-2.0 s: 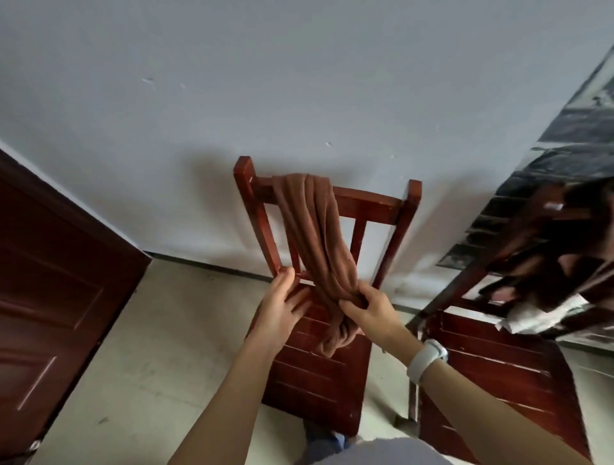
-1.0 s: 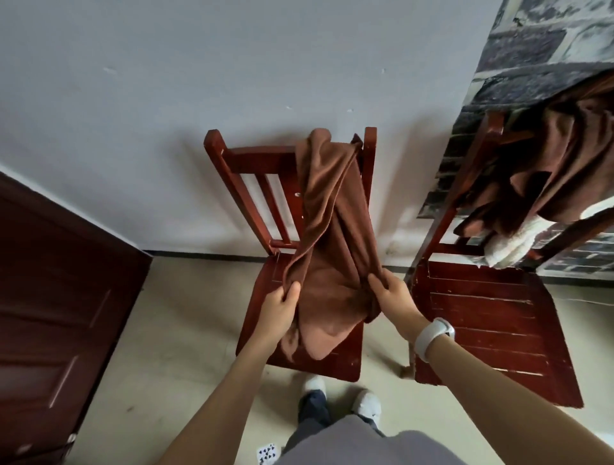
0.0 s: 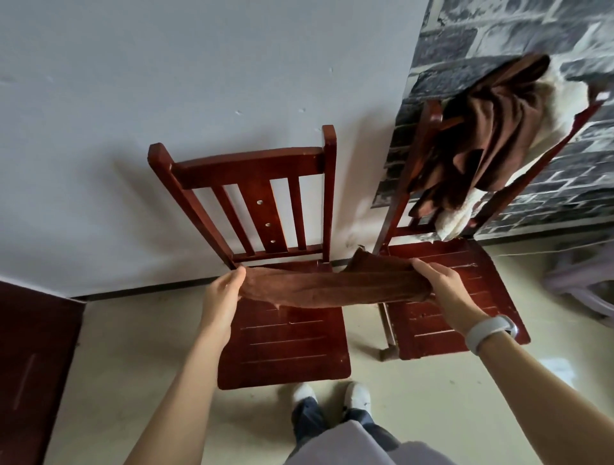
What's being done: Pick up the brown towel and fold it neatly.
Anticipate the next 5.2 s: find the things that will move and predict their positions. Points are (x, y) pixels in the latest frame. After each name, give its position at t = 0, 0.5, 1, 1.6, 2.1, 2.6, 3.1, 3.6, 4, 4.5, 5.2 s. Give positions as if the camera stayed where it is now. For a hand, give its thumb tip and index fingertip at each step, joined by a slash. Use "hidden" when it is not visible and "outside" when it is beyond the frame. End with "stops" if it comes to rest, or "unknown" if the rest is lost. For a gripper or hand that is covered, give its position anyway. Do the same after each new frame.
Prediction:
brown towel: (336, 285) (323, 298) (304, 311) (278, 335) (280, 313) (283, 315) (283, 313) (284, 313) (284, 313) (282, 315) (280, 320)
left hand: (242, 268)/(243, 269) (249, 275)/(247, 264) (226, 323)/(236, 324) (212, 298)/(211, 297) (234, 304)/(229, 302) (231, 355)/(229, 360) (229, 358)/(229, 357) (232, 374)/(232, 373) (230, 373)/(231, 372) (222, 372)/(222, 372) (218, 374)/(218, 374)
right hand: (412, 262)/(407, 269) (417, 267)/(409, 249) (382, 317)/(373, 318) (340, 286)/(342, 284) (332, 298)/(333, 292) (335, 361)/(342, 366) (334, 360)/(331, 364) (340, 368)/(338, 371) (336, 365)/(333, 366) (344, 369)/(341, 370) (344, 369)/(342, 369)

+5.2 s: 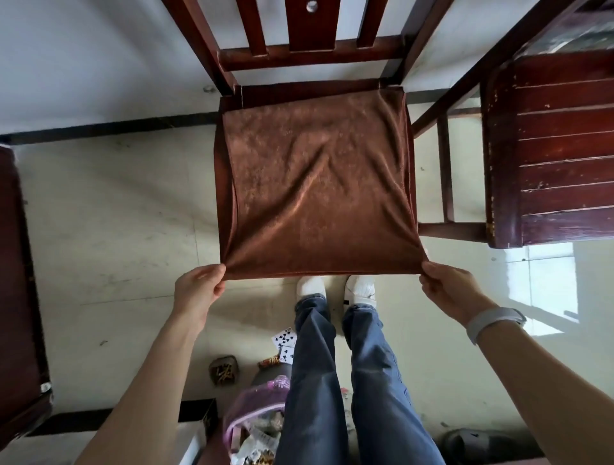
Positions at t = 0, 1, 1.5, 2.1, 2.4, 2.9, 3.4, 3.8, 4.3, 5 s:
brown towel: (319, 187) (354, 183) (351, 196) (343, 322) (331, 235) (322, 191) (319, 183) stops
left hand: (223, 265)/(223, 268) (91, 134)/(88, 82) (38, 176)/(60, 165) (122, 275)/(141, 276) (159, 155)/(169, 161) (219, 97)/(216, 105) (277, 175)/(271, 155) (277, 178)/(262, 152) (277, 133)/(261, 104) (287, 245)/(286, 221)
right hand: (421, 265)/(423, 266) outside outside (567, 301)/(568, 306) (508, 160)/(515, 159) (410, 95)/(406, 95) (352, 181)/(344, 163) (355, 169)/(356, 146) (349, 134)/(350, 105) (353, 240)/(349, 216)

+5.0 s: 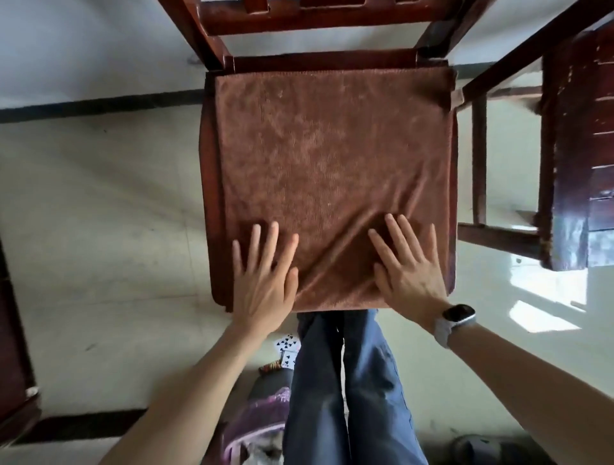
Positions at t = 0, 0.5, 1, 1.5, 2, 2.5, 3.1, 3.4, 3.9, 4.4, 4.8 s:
brown towel: (336, 187) (336, 187) (339, 193) (340, 204) (349, 230) (345, 182) (341, 151) (338, 154) stops
left hand: (294, 267)/(292, 235) (290, 272)/(273, 233) (238, 302)/(232, 305) (239, 313)/(240, 312) (224, 337)/(228, 329) (208, 219)/(203, 199) (210, 95)/(210, 107) (219, 95)/(214, 100) (305, 136)/(293, 97) (318, 152)/(294, 108) (317, 185)/(292, 145)
right hand: (377, 261)/(372, 230) (397, 271)/(392, 236) (436, 291)/(434, 289) (446, 306)/(447, 307) (483, 325)/(487, 326) (501, 238)/(489, 228) (476, 82)/(468, 83) (460, 85)/(464, 83) (354, 136)/(353, 103) (424, 139)/(428, 96) (359, 183)/(358, 146)

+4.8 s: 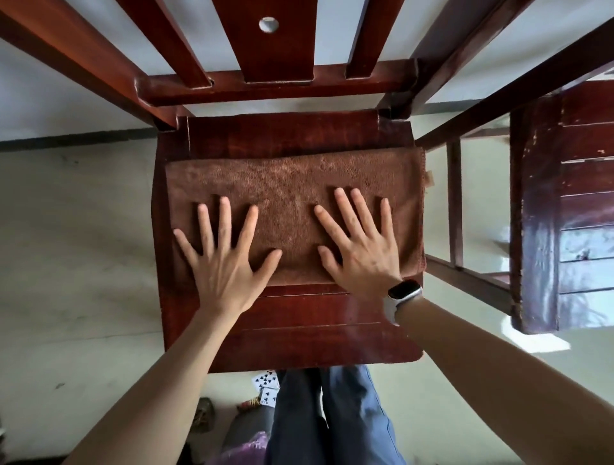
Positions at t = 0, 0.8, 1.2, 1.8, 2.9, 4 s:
brown towel: (296, 219) (297, 219) (296, 219) (296, 219) (234, 229) (232, 220)
left hand: (277, 249)/(252, 206) (271, 255)/(254, 215) (263, 260)/(250, 219) (253, 260)/(246, 222) (186, 267)/(190, 263) (269, 267)/(207, 229)
right hand: (322, 245)/(320, 206) (412, 222)/(409, 239) (409, 222)/(407, 227) (394, 219)/(403, 216) (204, 159)/(207, 144) (211, 214)/(186, 189)

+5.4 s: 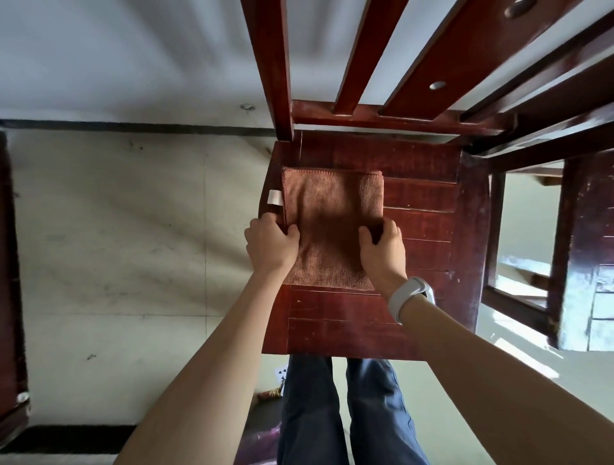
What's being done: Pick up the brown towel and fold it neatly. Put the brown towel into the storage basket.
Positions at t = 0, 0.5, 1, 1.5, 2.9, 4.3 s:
brown towel: (332, 228) (361, 246) outside outside outside outside
left hand: (292, 222)/(282, 227) (322, 236)/(307, 208) outside outside outside outside
right hand: (363, 225)/(376, 220) (410, 256)/(418, 238) outside outside outside outside

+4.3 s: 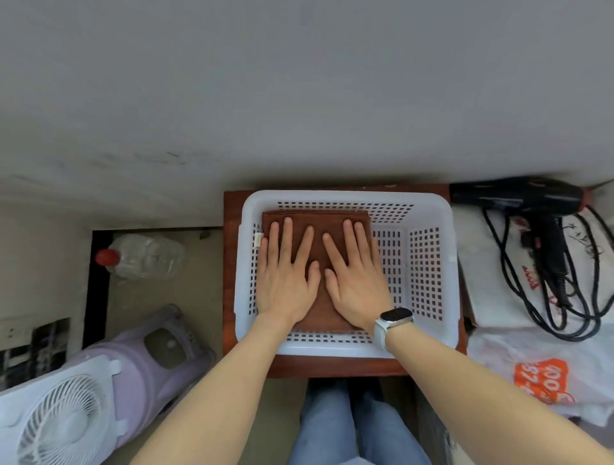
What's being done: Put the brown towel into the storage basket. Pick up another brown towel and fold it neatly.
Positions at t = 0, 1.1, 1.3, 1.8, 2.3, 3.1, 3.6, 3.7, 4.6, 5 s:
left hand: (312, 260)/(303, 227) outside unknown
right hand: (327, 267)/(328, 234) outside outside unknown

